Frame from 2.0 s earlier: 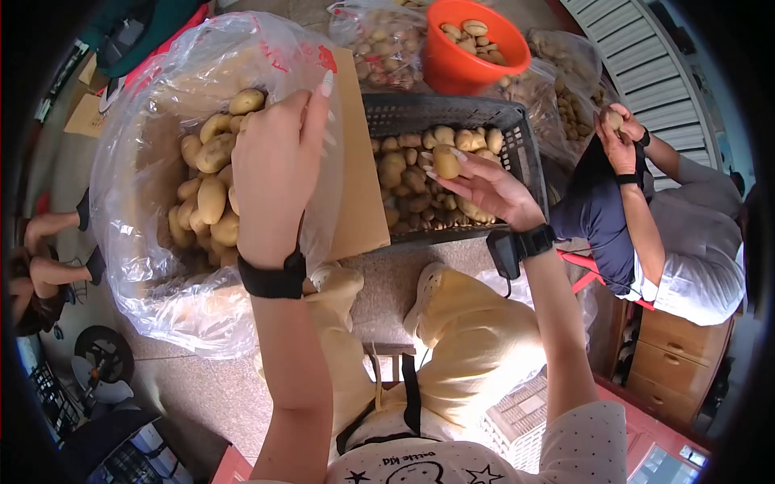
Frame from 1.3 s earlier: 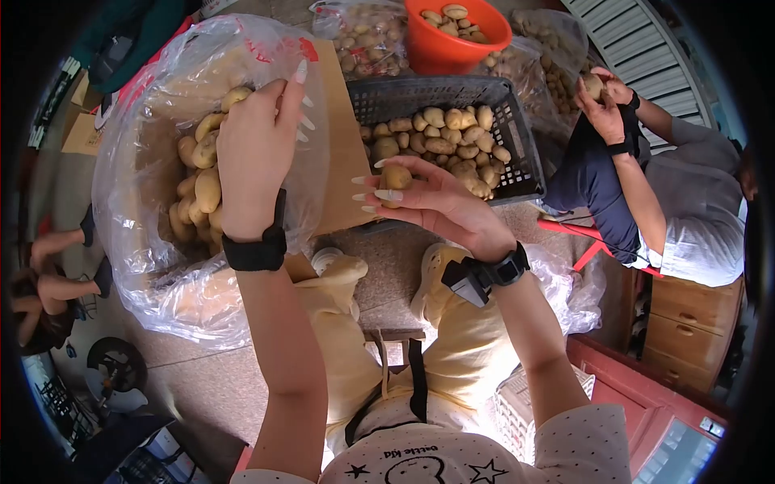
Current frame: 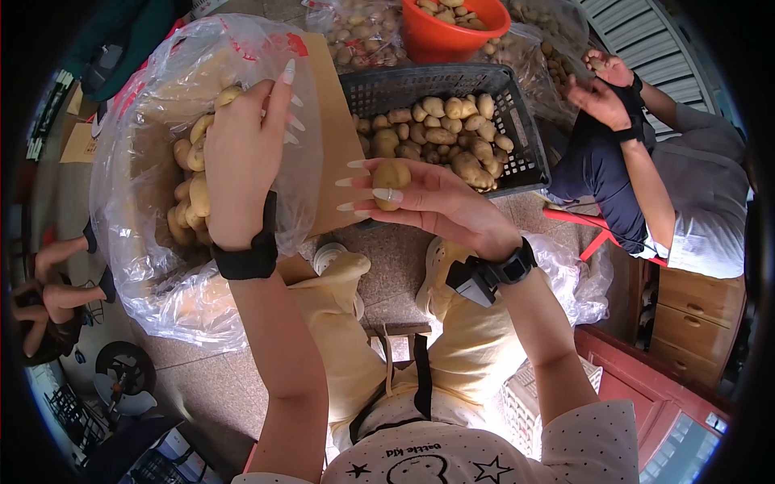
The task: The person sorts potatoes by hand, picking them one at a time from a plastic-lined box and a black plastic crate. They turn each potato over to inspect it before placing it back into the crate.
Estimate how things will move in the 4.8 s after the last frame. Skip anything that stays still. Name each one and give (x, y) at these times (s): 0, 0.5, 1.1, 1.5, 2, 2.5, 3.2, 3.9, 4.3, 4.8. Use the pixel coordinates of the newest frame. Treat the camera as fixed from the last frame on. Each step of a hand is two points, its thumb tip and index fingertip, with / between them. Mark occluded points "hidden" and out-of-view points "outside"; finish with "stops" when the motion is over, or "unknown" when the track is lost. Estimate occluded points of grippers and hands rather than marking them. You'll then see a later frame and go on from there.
smooth yellow oval potato: (390, 183) (391, 181) (401, 169) (407, 166) (410, 155) (362, 99) (378, 107) (363, 109) (337, 106) (223, 125)
left hand: (288, 79)/(284, 100) (288, 80)/(283, 98) (293, 81)/(286, 104) (302, 84)/(298, 106) (396, 168)/(391, 135) (372, 90)/(366, 85) (398, 135)/(400, 87) (395, 85)/(387, 111) (338, 69)/(349, 105) (222, 115)/(215, 149)
right hand: (393, 192)/(366, 167) (391, 195)/(370, 170) (414, 141)/(372, 173) (426, 132)/(375, 184) (433, 126)/(381, 167) (443, 125)/(376, 168) (441, 128)/(378, 170) (378, 208)/(386, 236) (377, 206)/(378, 232) (381, 207)/(379, 229)

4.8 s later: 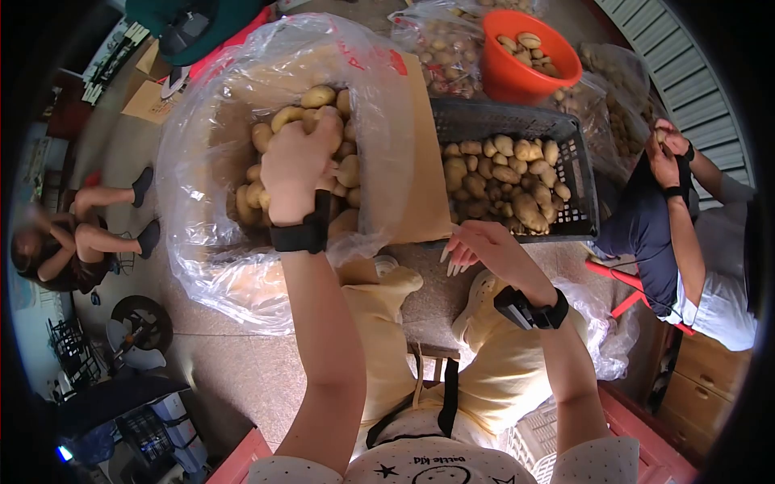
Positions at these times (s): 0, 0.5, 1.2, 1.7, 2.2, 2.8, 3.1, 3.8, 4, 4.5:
left hand: (331, 112)/(312, 141) (277, 134)/(266, 146) (506, 260)/(511, 209) (585, 368)/(575, 369) (556, 384)/(554, 376) (544, 333)/(552, 314) (527, 333)/(532, 313) (423, 122)/(449, 116) (410, 118)/(437, 110) (405, 118)/(426, 108)
right hand: (459, 231)/(452, 251) (456, 234)/(448, 248) (529, 200)/(525, 211) (523, 206)/(525, 218) (532, 205)/(535, 212) (532, 204)/(535, 213) (567, 192)/(564, 201) (529, 198)/(528, 195) (512, 209)/(510, 188) (502, 202)/(506, 196)

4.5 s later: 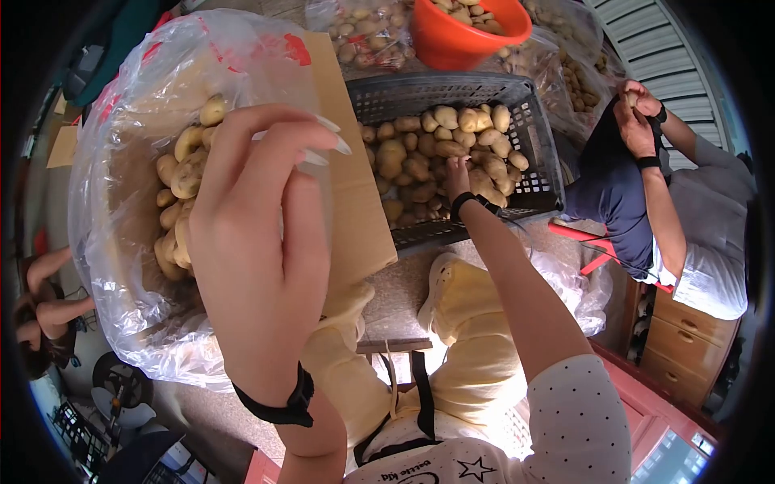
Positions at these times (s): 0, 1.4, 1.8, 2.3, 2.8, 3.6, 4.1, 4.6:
round golden potato: hidden (443, 213) (440, 261) (455, 249) (448, 236) (472, 209) (466, 215) (453, 229)
left hand: (283, 178)/(317, 146) (275, 177)/(302, 152) (273, 188)/(298, 167) (290, 184)/(311, 165) (297, 184)/(319, 166) (296, 189)/(313, 166) (400, 205)/(386, 162) (475, 266)/(446, 213)
right hand: (451, 182)/(455, 174) (441, 247)/(438, 191) (432, 296)/(422, 238) (455, 284)/(435, 225) (456, 259)/(431, 218) (498, 182)/(440, 226) (485, 187)/(434, 239) (476, 202)/(417, 226)

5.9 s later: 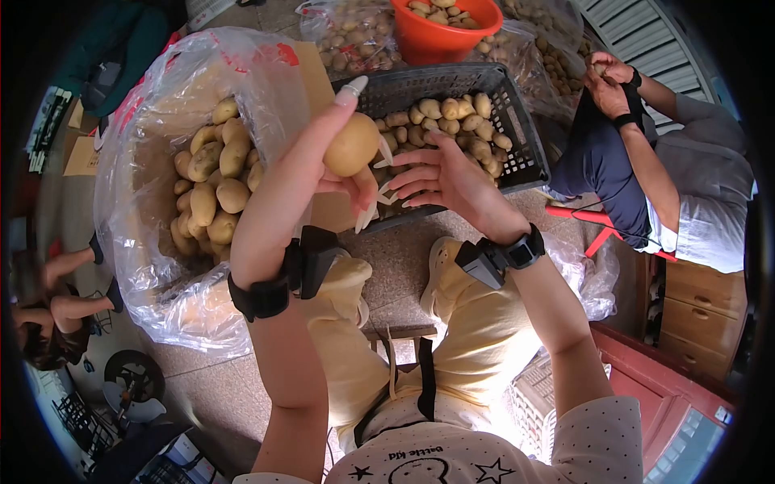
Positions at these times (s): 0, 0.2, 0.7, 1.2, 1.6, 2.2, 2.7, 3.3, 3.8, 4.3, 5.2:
round golden potato: (350, 144) (345, 148) (264, 140) hidden hidden hidden hidden hidden hidden hidden hidden
tan oblong potato: (503, 142) (503, 142) (503, 142) (503, 142) (503, 142) (503, 142) (503, 142) hidden hidden hidden (479, 114)
left hand: (346, 95)/(377, 147) (343, 101)/(367, 148) (254, 110)/(280, 132) (160, 194)/(171, 150) (170, 128)/(187, 113) (176, 116)/(200, 112) (191, 111)/(212, 102) (198, 95)/(243, 77) (193, 95)/(241, 73) (198, 89)/(246, 72) (199, 92)/(245, 72)
right hand: (437, 131)/(390, 166) (437, 132)/(389, 166) (433, 132)/(391, 165) (431, 131)/(391, 165) (394, 183)/(392, 206) (415, 180)/(419, 189) (406, 190)/(416, 199) (494, 125)/(494, 116) (498, 148)/(497, 134) (497, 140)/(498, 128) (483, 108)/(477, 102)

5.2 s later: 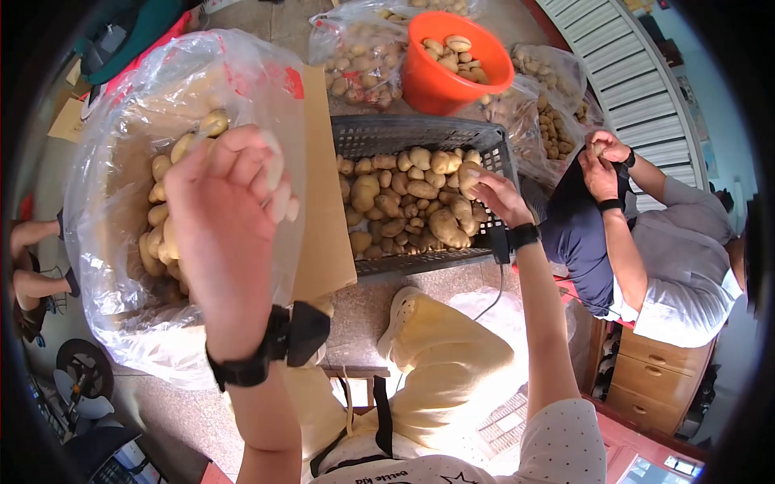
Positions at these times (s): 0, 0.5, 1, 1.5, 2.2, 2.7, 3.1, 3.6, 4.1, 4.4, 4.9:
tan oblong potato: (471, 179) (430, 213) (390, 230) (380, 244) (385, 260) (391, 249) (393, 242) (404, 237) (400, 246) (400, 243) (395, 241)
left hand: (194, 151)/(255, 137) (283, 99)/(326, 105) (268, 142)/(286, 140) (262, 144)/(286, 140) (282, 148)/(311, 155) (318, 158)/(341, 169) (318, 157)/(341, 169) (337, 172)/(351, 179) (397, 293)/(410, 220) (403, 294)/(424, 218) (407, 283)/(416, 225)
right hand: (478, 176)/(472, 167) (462, 224)/(434, 179) (404, 265)/(388, 205) (384, 287)/(374, 215) (390, 304)/(376, 229) (391, 291)/(384, 225) (411, 245)/(383, 231) (437, 215)/(383, 243) (435, 214)/(377, 240) (436, 211)/(376, 238) (426, 220)/(367, 249)

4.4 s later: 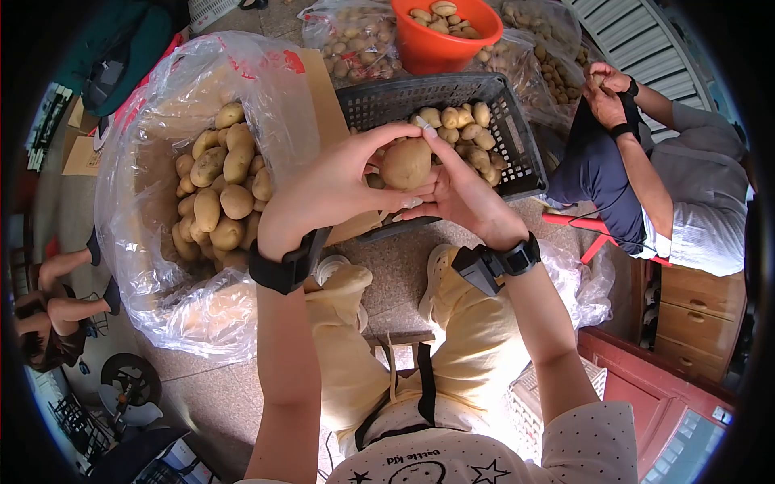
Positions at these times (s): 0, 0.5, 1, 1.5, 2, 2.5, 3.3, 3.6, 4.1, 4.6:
tan oblong potato: (406, 163) (400, 161) (365, 145) (235, 155) hidden hidden hidden hidden hidden hidden
left hand: (414, 203)/(422, 134) (415, 191)/(416, 143) (384, 152)/(374, 152) (233, 133)/(232, 168) (173, 177)/(182, 209) (211, 126)/(214, 133) (274, 106)/(271, 110) (274, 104)/(272, 109) (278, 103)/(274, 109) (282, 98)/(280, 105)
right hand: (434, 130)/(387, 170) (426, 139)/(379, 180) (429, 136)/(385, 198) (424, 138)/(387, 188) (443, 128)/(402, 172) (518, 118)/(489, 129) (502, 156)/(506, 159) (495, 165)/(500, 166) (483, 164)/(488, 161) (453, 146)/(464, 129)

